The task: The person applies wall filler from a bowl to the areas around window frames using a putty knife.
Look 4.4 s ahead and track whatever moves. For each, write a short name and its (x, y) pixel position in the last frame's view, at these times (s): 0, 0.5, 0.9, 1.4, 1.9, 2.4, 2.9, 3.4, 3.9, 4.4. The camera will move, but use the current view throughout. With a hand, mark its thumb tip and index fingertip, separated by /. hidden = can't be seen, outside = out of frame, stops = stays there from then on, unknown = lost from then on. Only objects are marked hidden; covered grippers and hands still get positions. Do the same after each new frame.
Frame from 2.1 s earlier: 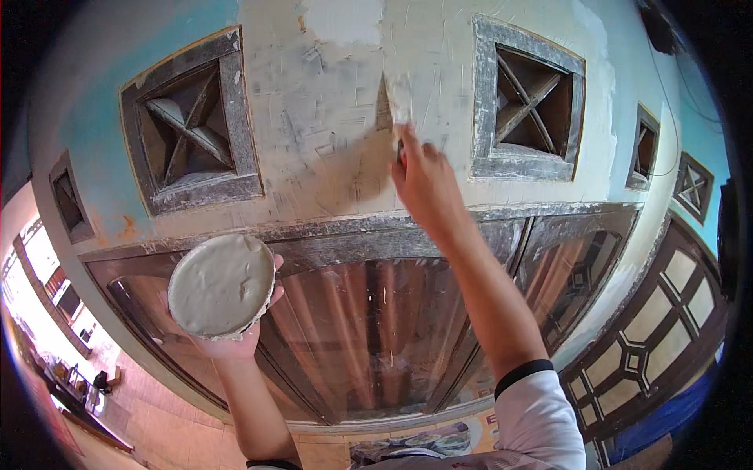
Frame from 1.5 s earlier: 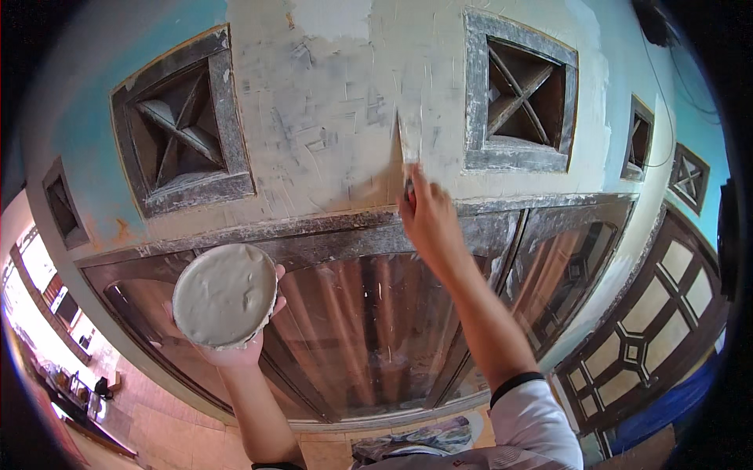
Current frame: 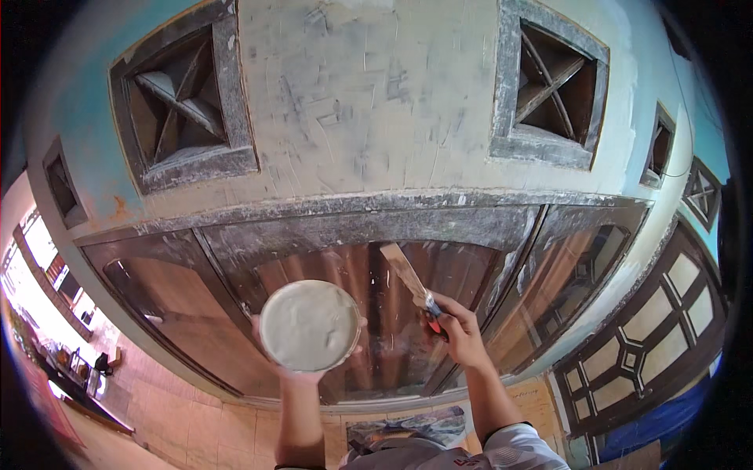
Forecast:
round bowl of wall filler: (309, 325) (366, 342) (381, 340) (397, 335) (405, 332) (387, 333) (376, 294) (379, 286) (368, 302) (365, 309)
putty knife with black and red handle: (416, 290) (436, 336) (450, 335) (473, 318) (476, 312) (458, 321) (458, 285) (461, 273) (456, 287) (451, 293)
left hand: (253, 316)/(317, 287) (312, 324)/(356, 307) (331, 323)/(377, 308) (349, 321)/(404, 301) (350, 355)/(405, 298) (336, 358)/(369, 304) (317, 324)/(359, 256) (335, 332)/(353, 253) (297, 322)/(356, 258) (294, 324)/(342, 274)
right hand: (435, 314)/(430, 289) (454, 347)/(452, 333) (466, 347)/(466, 335) (485, 332)/(484, 322) (495, 328)/(490, 308) (481, 332)/(471, 318) (481, 296)/(471, 278) (488, 281)/(478, 267) (485, 291)/(472, 276) (485, 293)/(467, 279)

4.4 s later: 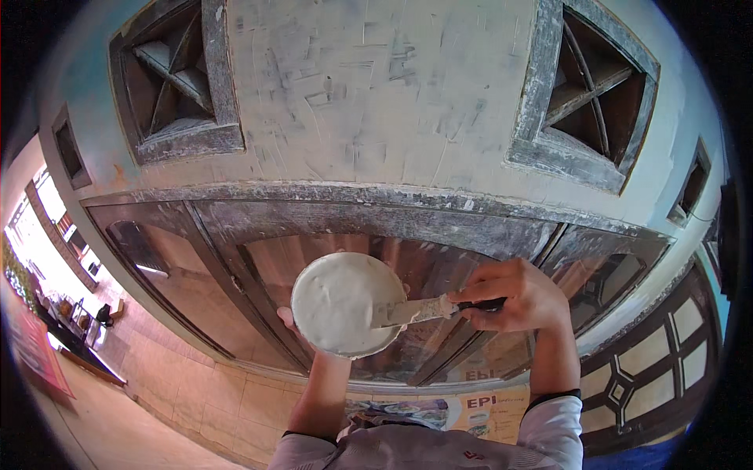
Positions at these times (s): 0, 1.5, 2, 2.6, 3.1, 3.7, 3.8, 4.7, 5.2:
round bowl of wall filler: (348, 304) (351, 282) (328, 292) (296, 302) (288, 305) (270, 309) (269, 308) (240, 311) (235, 313)
putty knife with black and red handle: (437, 309) (455, 267) (427, 147) (427, 144) (430, 149) (417, 115) (417, 103) (424, 110) (424, 134)
left hand: (273, 310)/(331, 263) (269, 283)/(348, 233) (251, 295)/(317, 247) (222, 308)/(295, 247) (215, 311)/(290, 252) (201, 319)/(272, 257) (197, 318)/(268, 254) (177, 325)/(244, 258) (176, 328)/(239, 262)
right hand: (475, 316)/(457, 298) (484, 282)/(457, 277) (434, 212)/(456, 159) (436, 201)/(444, 155) (429, 209)/(440, 164) (414, 184)/(425, 137) (413, 166)/(425, 120) (415, 180)/(428, 134) (417, 196)/(433, 153)

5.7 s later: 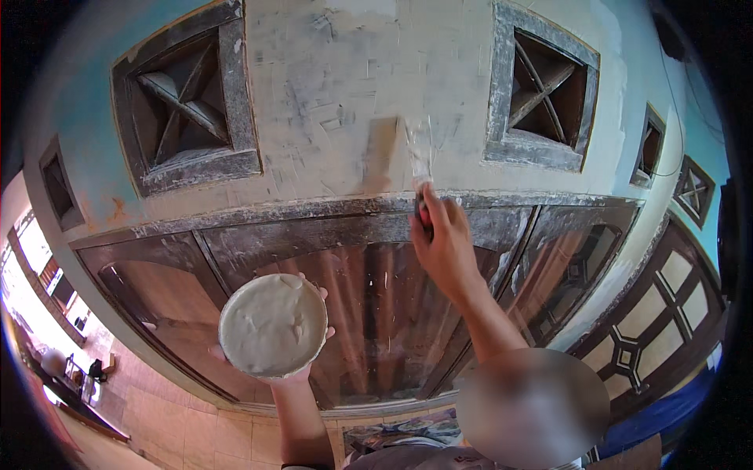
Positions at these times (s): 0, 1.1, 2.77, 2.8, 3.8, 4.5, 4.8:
round bowl of wall filler: (273, 325) (282, 326) (308, 335) (311, 336) (400, 337) (412, 329) (419, 331)
putty knife with black and red handle: (421, 172) (429, 176) (421, 261) (421, 266) (462, 334) (491, 323) (498, 319)
left hand: (211, 350)/(273, 276) (217, 348)/(283, 276) (241, 348)/(304, 290) (248, 346)/(310, 293) (351, 323)/(407, 307) (360, 329)/(422, 301) (366, 341)/(426, 299)
right hand: (416, 222)/(426, 186) (419, 227)/(431, 195) (417, 290)/(425, 266) (420, 298)/(427, 274) (482, 346)/(479, 331) (503, 334)/(497, 322) (511, 332)/(505, 322)

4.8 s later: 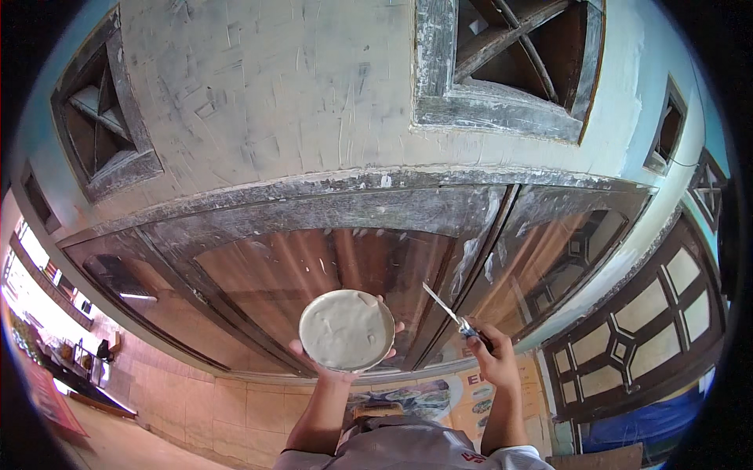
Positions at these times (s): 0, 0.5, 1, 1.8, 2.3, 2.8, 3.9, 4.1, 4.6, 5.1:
round bowl of wall filler: (347, 331) (350, 328) (327, 323) (331, 312) (339, 311) hidden (335, 310) (335, 312) (341, 309) (348, 307)
putty knife with black and red handle: (456, 318) (436, 320) (449, 285) (432, 273) (446, 275) (443, 282) (446, 276) (454, 268) (461, 275) (468, 286)
left hand: (286, 339)/(359, 295) (329, 385)/(337, 286) (305, 391)/(314, 272) (310, 395)/(305, 288) (313, 386)/(305, 296) unknown
right hand: (469, 337)/(465, 322) (466, 340)/(462, 315) (478, 297)/(471, 273) (474, 280)/(456, 257) (482, 279)/(467, 260) (481, 284)/(465, 266) (484, 282)/(471, 261) (491, 274)/(478, 253) (502, 275)/(485, 262) (506, 292)/(496, 267)

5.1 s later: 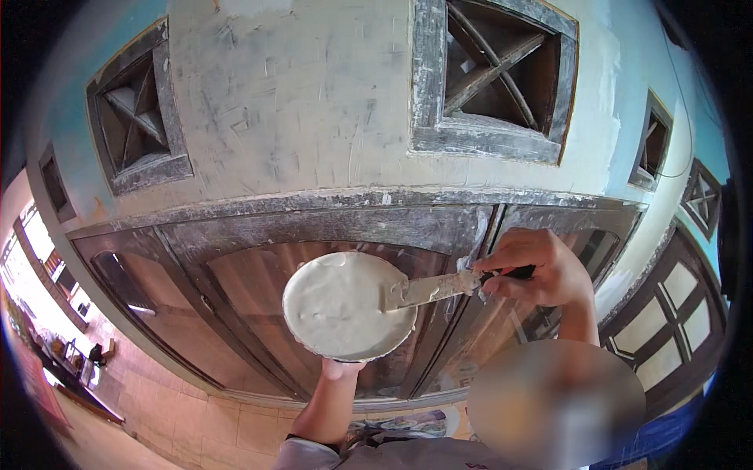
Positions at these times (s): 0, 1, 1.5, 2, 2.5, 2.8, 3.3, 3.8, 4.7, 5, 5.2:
round bowl of wall filler: (349, 307) (369, 288) (365, 278) (317, 207) (229, 184) (155, 164) (156, 173) (158, 179) (177, 187) (168, 190) (179, 195)
putty knife with black and red handle: (455, 284) (463, 246) (460, 265) (436, 154) outside outside outside outside outside outside outside
left hand: (326, 370)/(328, 286) (334, 349)/(347, 248) (322, 343)/(337, 252) (244, 261)/(289, 175) (152, 245)/(213, 146) (84, 226)/(152, 126) (91, 234)/(150, 138) (94, 242)/(151, 142) (112, 248)/(171, 153) (110, 251)/(160, 158) (116, 251)/(169, 165)
right hand: (489, 290)/(479, 267) (491, 268)/(493, 236) (501, 264)/(478, 275) (471, 227)/(471, 156) outside outside outside (431, 11)/outside outside (440, 3)/outside (431, 15)/outside

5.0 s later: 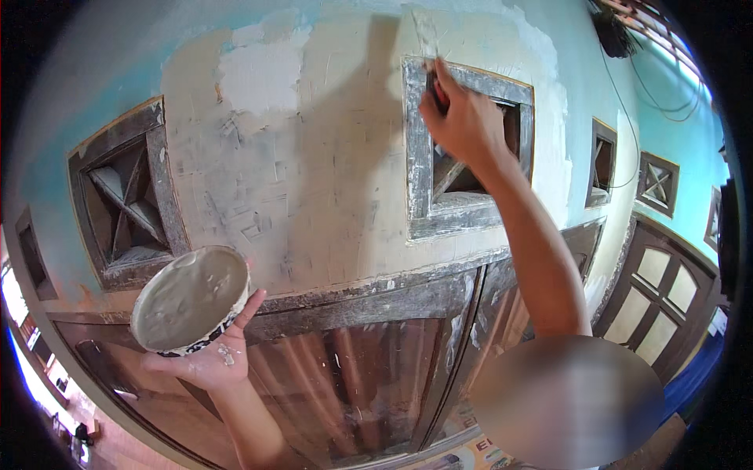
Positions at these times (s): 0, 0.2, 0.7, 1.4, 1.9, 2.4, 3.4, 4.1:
round bowl of wall filler: (191, 301) (200, 304) (208, 301) (193, 310) (191, 311) (198, 312) (189, 316) (191, 313)
putty knife with black and red handle: (431, 58) (417, 65) (418, 71) (416, 84) (434, 82) (442, 91) (447, 111) (468, 62)
left hand: (139, 367)/(171, 264) (144, 366)/(178, 270) (153, 359)/(188, 266) (146, 373)/(173, 273) (144, 375)/(169, 277) (148, 378)/(174, 281) (146, 389)/(161, 282) (148, 387)/(162, 284)
right hand: (423, 99)/(435, 62) (412, 108)/(424, 73) (417, 113)/(425, 76) (411, 128)/(420, 87) (427, 127)/(439, 82) (436, 130)/(447, 91) (444, 146)/(453, 107) (461, 96)/(472, 64)

